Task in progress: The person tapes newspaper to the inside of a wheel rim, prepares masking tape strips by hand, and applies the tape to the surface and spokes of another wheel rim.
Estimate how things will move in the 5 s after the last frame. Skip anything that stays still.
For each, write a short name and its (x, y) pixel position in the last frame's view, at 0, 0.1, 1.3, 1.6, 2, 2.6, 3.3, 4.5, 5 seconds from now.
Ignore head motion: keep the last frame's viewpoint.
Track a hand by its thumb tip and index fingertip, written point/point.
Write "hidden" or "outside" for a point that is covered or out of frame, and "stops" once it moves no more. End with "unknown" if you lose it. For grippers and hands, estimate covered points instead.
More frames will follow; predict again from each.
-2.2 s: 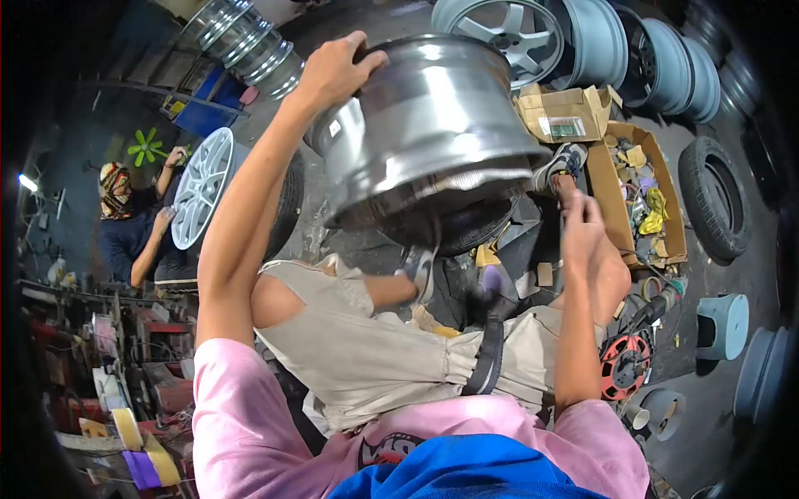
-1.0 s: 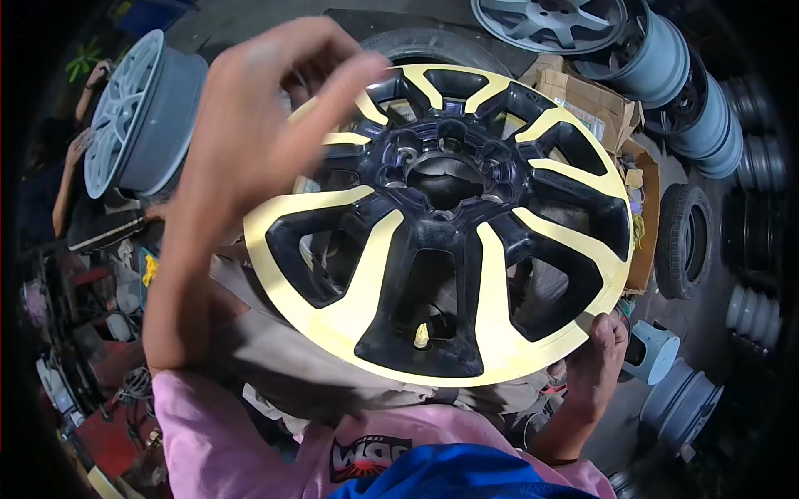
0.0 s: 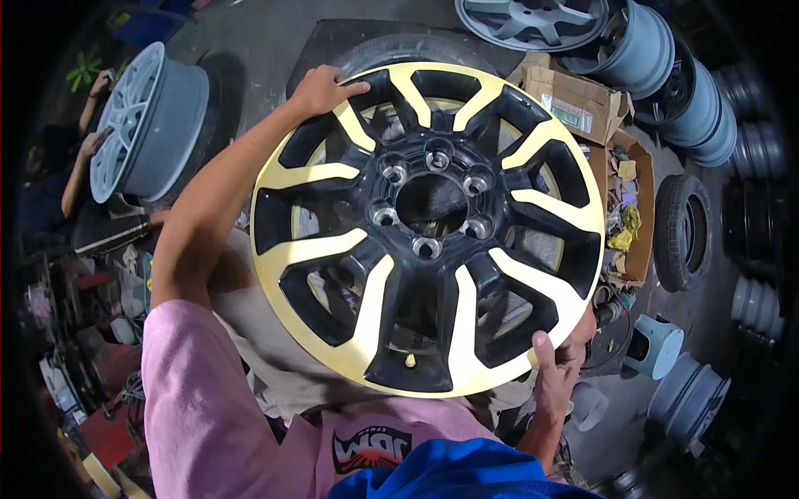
black wheel rim with yellow masking tape: (428, 227) (428, 223) (423, 139) (429, 139) (419, 129) (420, 122) stops
left hand: (367, 88)/(337, 89) (363, 86)/(334, 86) (311, 37)/(298, 45) (313, 39)/(299, 42) (310, 37)/(297, 41) (309, 35)/(300, 43) (308, 36)/(299, 44) (392, 249)/(378, 201) (391, 253)/(375, 216)
right hand: (539, 334)/(534, 336) (537, 331)/(534, 330) (544, 174)/(538, 186) (460, 216)/(486, 175) (425, 247)/(439, 187) (425, 232)/(439, 201) (423, 228)/(445, 216) (426, 233)/(450, 216) (434, 238)/(450, 216)

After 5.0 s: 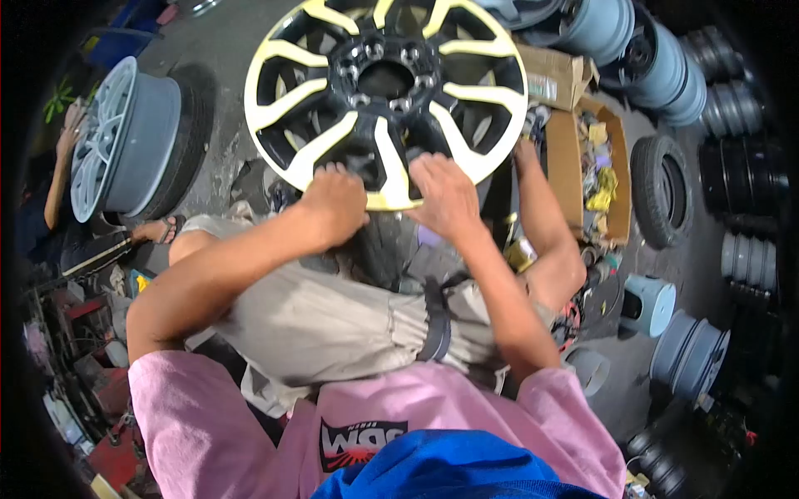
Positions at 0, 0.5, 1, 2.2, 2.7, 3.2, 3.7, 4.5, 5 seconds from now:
black wheel rim with yellow masking tape: (386, 95) (384, 112) (386, 116) (386, 100) stops
left hand: (365, 224)/(345, 189) (379, 233)/(356, 202) (382, 218)/(353, 200) (226, 192)/(232, 182) (199, 224)/(203, 232) (333, 158)/(320, 156) (422, 238)/(403, 224) (396, 275)/(392, 248) (427, 300)/(429, 274)
right hand: (405, 203)/(418, 178) (493, 245)/(502, 240) (467, 258)/(473, 253) (464, 253)/(470, 248) (464, 249)/(469, 243) (454, 189)/(455, 179) (520, 217)/(525, 217) (467, 249)/(479, 227) (461, 323)/(463, 317)

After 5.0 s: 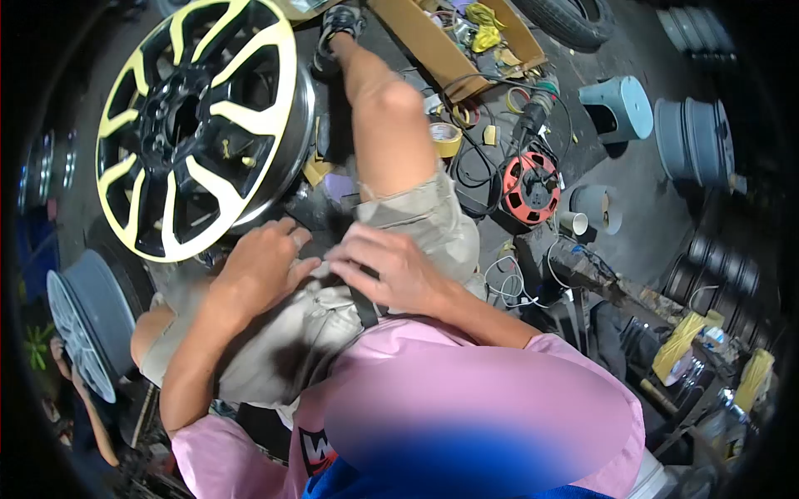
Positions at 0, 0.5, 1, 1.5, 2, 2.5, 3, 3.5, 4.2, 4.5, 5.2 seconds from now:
left hand: (312, 265)/(301, 241) (382, 265)/(360, 245) (307, 167)/(291, 174) (307, 203)/(281, 201) (306, 201)/(292, 199) (311, 207)/(295, 207) (322, 199)/(313, 188) (321, 196)/(312, 185) (320, 201)/(311, 192) (320, 199)/(309, 193) (313, 198)/(300, 194)
right hand: (339, 270)/(341, 262) (476, 207)/(473, 214) (457, 256)/(463, 257) (450, 246)/(457, 246) (484, 104)/(497, 97) (464, 80)/(466, 78) (470, 54)/(470, 51) (466, 34)/(479, 34) (478, 74)/(497, 75) (457, 41)/(468, 51) (466, 13)/(470, 15)

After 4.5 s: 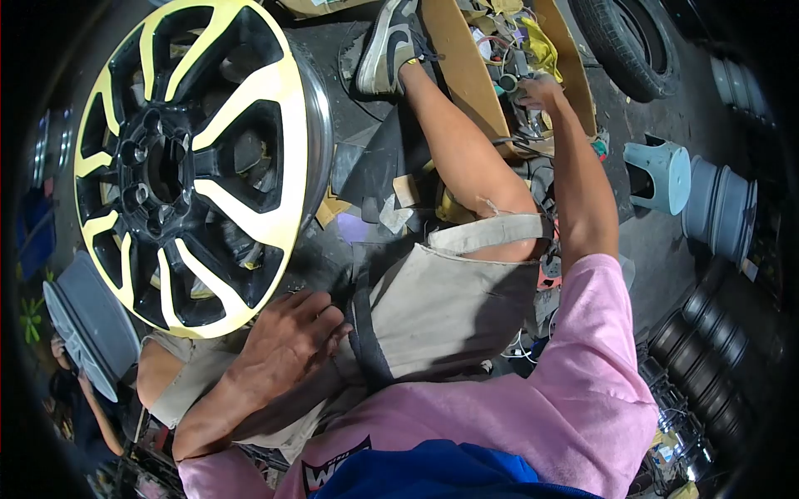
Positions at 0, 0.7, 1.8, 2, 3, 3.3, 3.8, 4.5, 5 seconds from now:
small folded gray sandpaper piece: hidden (541, 55) (268, 384) (279, 388) (282, 403) (276, 410) (239, 396) (192, 359) (200, 405)
left hand: (342, 335)/(329, 329) (336, 344)/(321, 339) (258, 418)/(253, 401) (264, 408)/(255, 393) (257, 426)/(259, 411) (257, 427)/(258, 412) (223, 417)/(221, 403) (186, 377)/(185, 358) (186, 428)/(186, 409)
right hand: (515, 74)/(524, 86) (538, 49)/(541, 51) (290, 376)/(290, 368) (290, 384)/(292, 372) (296, 399)/(294, 381) (284, 405)/(287, 391) (243, 383)/(245, 370) (206, 366)/(209, 355) (204, 387)/(206, 381)

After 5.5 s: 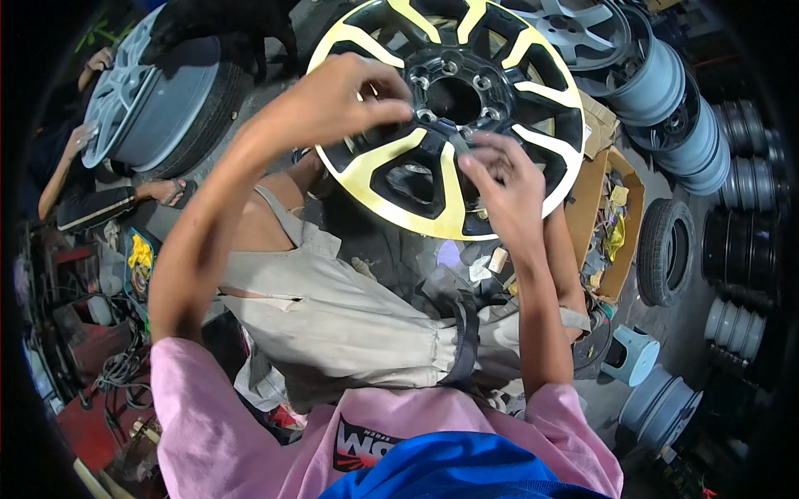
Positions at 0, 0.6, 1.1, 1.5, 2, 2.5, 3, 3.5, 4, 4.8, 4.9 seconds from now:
small folded gray sandpaper piece: (459, 143) (442, 105) (439, 94) (438, 89) (437, 93) (450, 68) (437, 75) (435, 74) (428, 78) (447, 75) (440, 77)
left hand: (408, 116)/(402, 98) (378, 108)/(363, 85) stops
right hand: (468, 159)/(472, 146) (428, 103)/(432, 101) (424, 91)/(429, 95) (423, 84)/(430, 89) (424, 90)/(431, 95) (446, 68)/(453, 74) (433, 67)/(435, 80) (431, 66)/(434, 78) (429, 68)/(433, 80) (444, 65)/(450, 75) (435, 71)/(444, 80)

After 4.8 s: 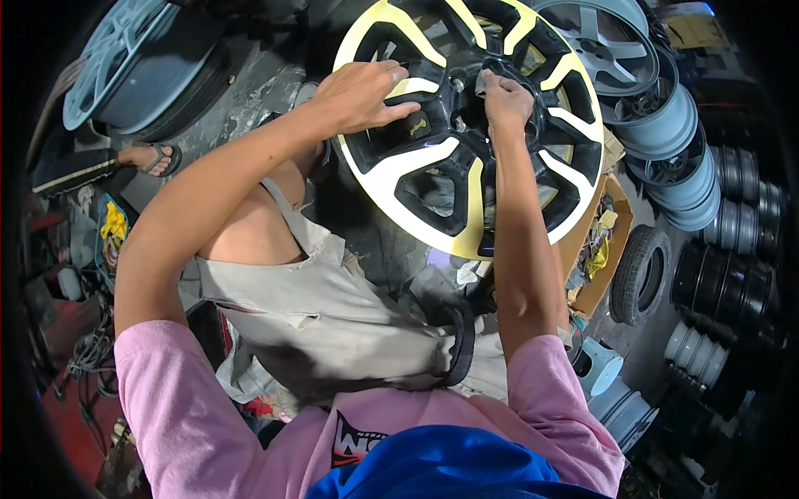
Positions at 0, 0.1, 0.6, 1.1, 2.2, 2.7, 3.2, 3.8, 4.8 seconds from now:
small folded gray sandpaper piece: (482, 82) (476, 83) (473, 80) (459, 85) (514, 93) (513, 90) (509, 83) (511, 85) (530, 116)
right hand: (483, 72)/(484, 82) (473, 76)/(477, 86) (477, 73)/(482, 82) (458, 78)/(464, 85) (518, 96)/(516, 83) (519, 98)/(514, 82) (514, 88)/(512, 77) (513, 89)/(511, 77) (526, 115)/(531, 120)

